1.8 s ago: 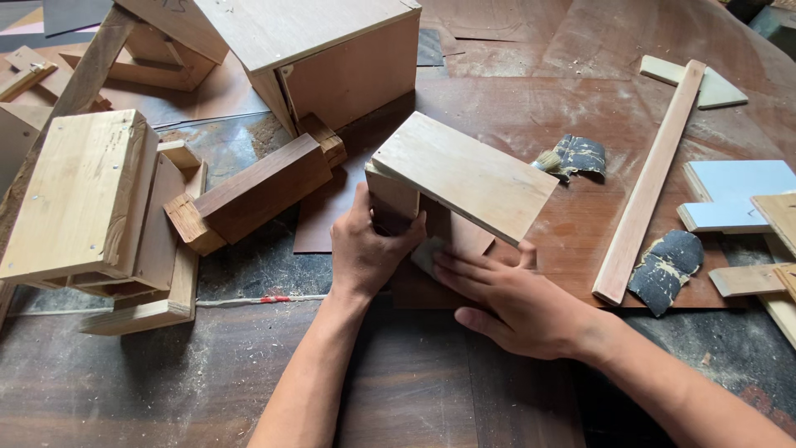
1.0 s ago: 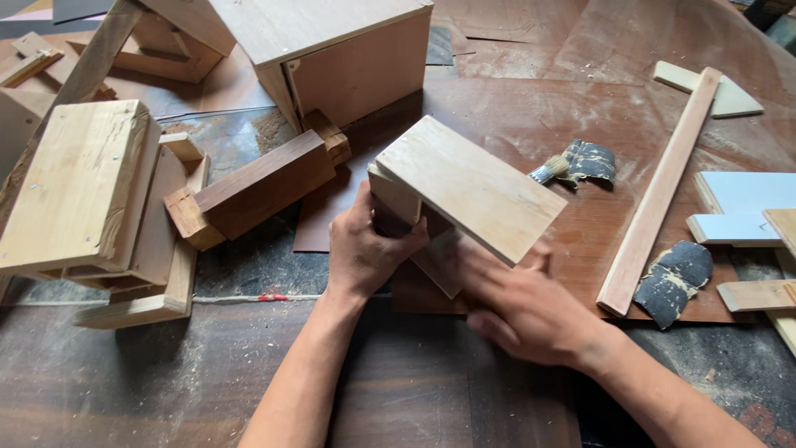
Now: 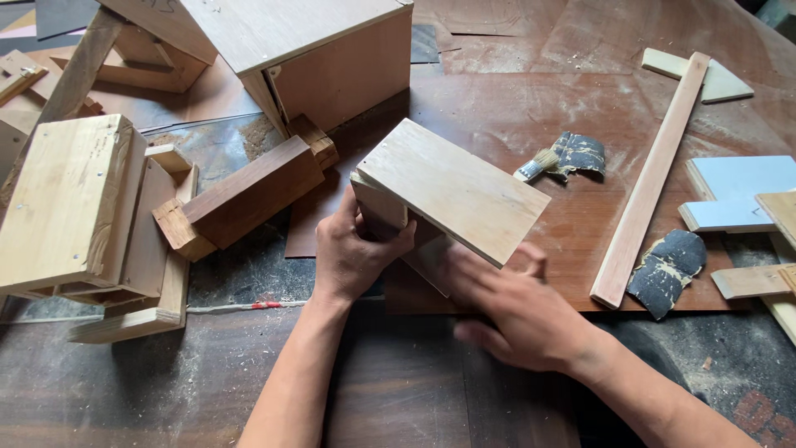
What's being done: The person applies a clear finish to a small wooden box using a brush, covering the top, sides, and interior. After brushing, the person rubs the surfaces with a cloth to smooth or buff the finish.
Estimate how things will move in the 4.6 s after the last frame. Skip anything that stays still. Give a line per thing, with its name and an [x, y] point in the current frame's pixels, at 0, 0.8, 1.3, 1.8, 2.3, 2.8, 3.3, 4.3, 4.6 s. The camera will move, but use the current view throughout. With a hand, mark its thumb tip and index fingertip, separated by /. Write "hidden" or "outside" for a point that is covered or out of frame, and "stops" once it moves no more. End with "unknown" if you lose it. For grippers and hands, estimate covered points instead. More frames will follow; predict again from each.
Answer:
small open plywood box: [440, 203] [447, 203] [455, 194] [454, 194] [457, 194] [452, 210] [455, 211] [472, 227] [502, 243]
small pale folded rubbing pad: [434, 255] [425, 261] [442, 252] [458, 243] [474, 233] [453, 248] [429, 265] hidden hidden
left hand: [413, 227]/[381, 187] [419, 229]/[389, 186] [427, 229]/[389, 195] [430, 231]/[391, 201] [430, 231]/[390, 199] [423, 230]/[384, 197] [425, 235]/[394, 193] [434, 244]/[411, 194] [456, 264]/[432, 212]
right hand: [454, 329]/[442, 267] [445, 325]/[434, 251] [463, 319]/[452, 251] [464, 294]/[464, 231] [483, 292]/[470, 239] [455, 320]/[442, 252] [451, 319]/[433, 252] [453, 332]/[447, 266] [449, 332]/[454, 269]

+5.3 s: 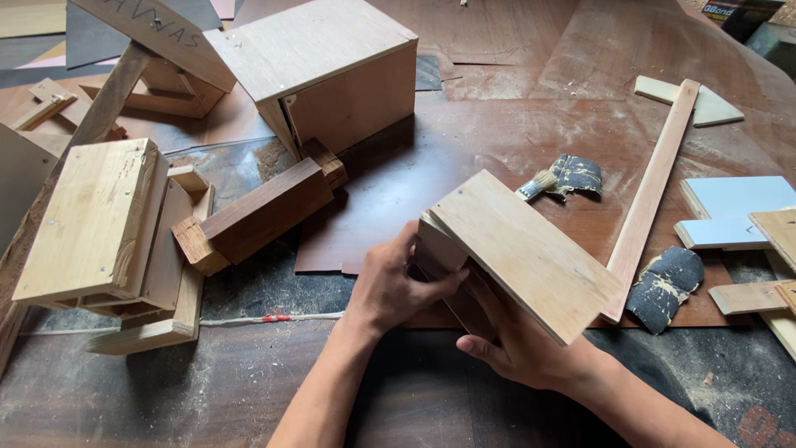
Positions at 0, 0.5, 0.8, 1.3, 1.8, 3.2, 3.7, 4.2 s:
small open plywood box: [510, 260] [512, 267] [502, 251] [513, 255] [479, 232] [500, 234] [492, 235] [477, 218]
left hand: [463, 277]/[441, 222] [460, 280]/[445, 233] [458, 268]/[439, 224] [468, 278]/[441, 233] [448, 257]/[415, 223] [468, 261]/[433, 227] [459, 261]/[429, 221] [449, 250]/[412, 219]
right hand: [457, 345]/[467, 272] [460, 345]/[462, 289] [466, 341]/[463, 279] [471, 335]/[476, 269] [466, 336]/[469, 263] [459, 358]/[447, 286] [471, 363]/[444, 285] [474, 358]/[447, 282]

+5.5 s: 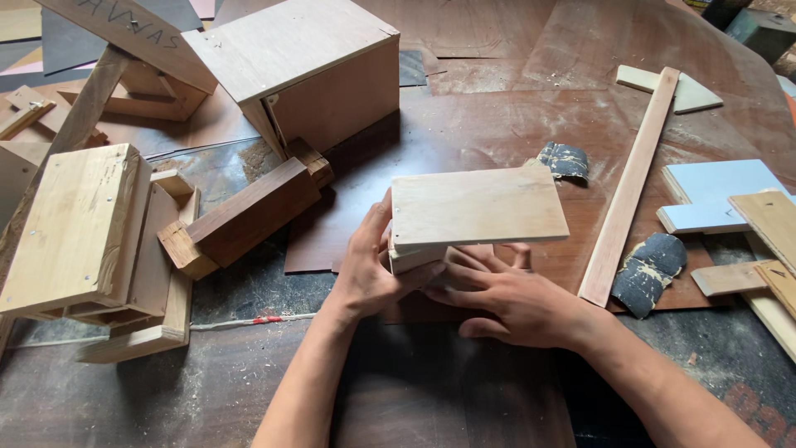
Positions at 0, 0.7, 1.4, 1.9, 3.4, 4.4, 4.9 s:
small open plywood box: [470, 218] [459, 225] [463, 238] [455, 234] [459, 215] [469, 224] [466, 226]
small pale folded rubbing pad: [435, 284] [433, 284] [443, 280] [451, 278] [456, 255] [455, 270] [454, 266]
left hand: [438, 270]/[404, 178] [427, 276]/[407, 188] [428, 288]/[414, 199] [427, 286]/[411, 201] [435, 268]/[400, 185] [443, 275]/[414, 191] [439, 272]/[414, 192]
right hand: [458, 334]/[425, 293] [464, 332]/[429, 299] [459, 339]/[423, 306] [475, 323]/[440, 300] [451, 300]/[463, 245] [450, 299]/[458, 243] [464, 301]/[451, 251]

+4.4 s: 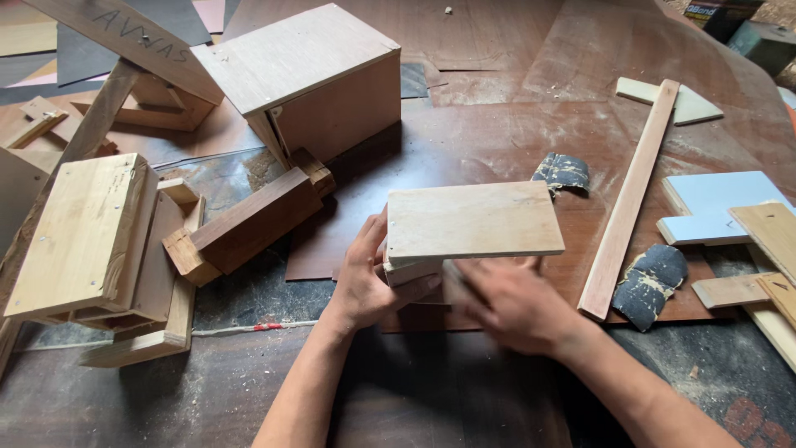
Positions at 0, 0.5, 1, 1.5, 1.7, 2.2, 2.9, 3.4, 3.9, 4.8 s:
small open plywood box: [464, 231] [461, 234] [449, 235] [446, 248] [451, 248] [453, 254] [465, 263] [451, 258] [441, 248] [441, 233]
left hand: [438, 281]/[410, 199] [434, 279]/[410, 200] [419, 278]/[405, 217] [430, 274]/[415, 238] [428, 273]/[411, 233] [427, 274]/[412, 229] [432, 285]/[423, 230] [422, 283]/[412, 233] [423, 271]/[409, 218] [417, 265]/[389, 205]
right hand: [447, 306]/[456, 251] [461, 308]/[448, 259] [465, 302]/[447, 268] [453, 314]/[441, 275] [447, 323]/[446, 275] [453, 313]/[444, 286] [456, 319]/[459, 312] [458, 330]/[455, 306] [462, 349]/[434, 287] [452, 359]/[424, 282]

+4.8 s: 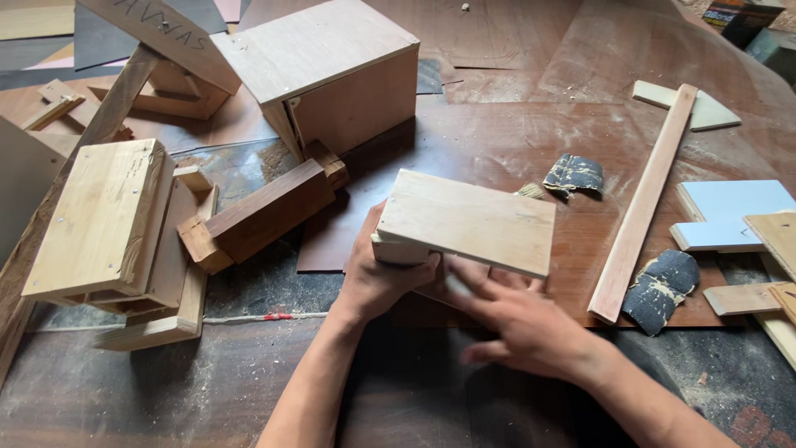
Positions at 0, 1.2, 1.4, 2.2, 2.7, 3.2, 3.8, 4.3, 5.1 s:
small pale folded rubbing pad: [455, 283] hidden hidden hidden [457, 274] [455, 265] [444, 295] [449, 299] [456, 292]
left hand: [434, 263]/[409, 202] [432, 265]/[414, 212] [433, 266]/[419, 219] [435, 264]/[423, 242] [434, 260]/[423, 242] [439, 263]/[427, 239] [438, 265]/[419, 226] [439, 265]/[420, 216] [434, 263]/[419, 228]
right hand: [464, 358]/[438, 280] [475, 357]/[451, 278] [467, 340]/[454, 273] [465, 340]/[447, 270] [466, 350]/[460, 281] [473, 326]/[463, 276] [477, 337]/[456, 299] [477, 333]/[457, 301] [481, 337]/[468, 302]

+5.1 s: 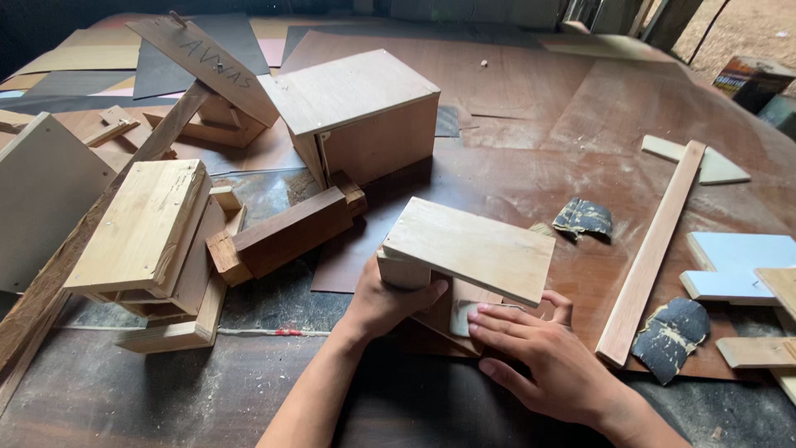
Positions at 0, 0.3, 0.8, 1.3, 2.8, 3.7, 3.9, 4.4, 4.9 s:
small open plywood box: [460, 260] [466, 258] [465, 264] [461, 263] [452, 264] [454, 267] [455, 267] [452, 263] [440, 247]
small pale folded rubbing pad: [463, 319] [469, 310] [473, 311] [471, 317] [477, 301] hidden hidden [449, 322] [477, 310]
left hand: [443, 288]/[431, 254] [450, 285]/[439, 259] [450, 290]/[438, 265] [446, 290]/[437, 271] [442, 292]/[433, 268] [444, 290]/[432, 269] [445, 288]/[434, 266] [443, 288]/[430, 269] [412, 251]/[422, 235]
right hand: [485, 364]/[474, 330] [492, 365]/[478, 325] [495, 358]/[478, 319] [497, 354]/[481, 327] [487, 362]/[480, 319] [482, 344]/[477, 298] [482, 354]/[468, 304] [479, 372]/[461, 331] [492, 345]/[487, 324]

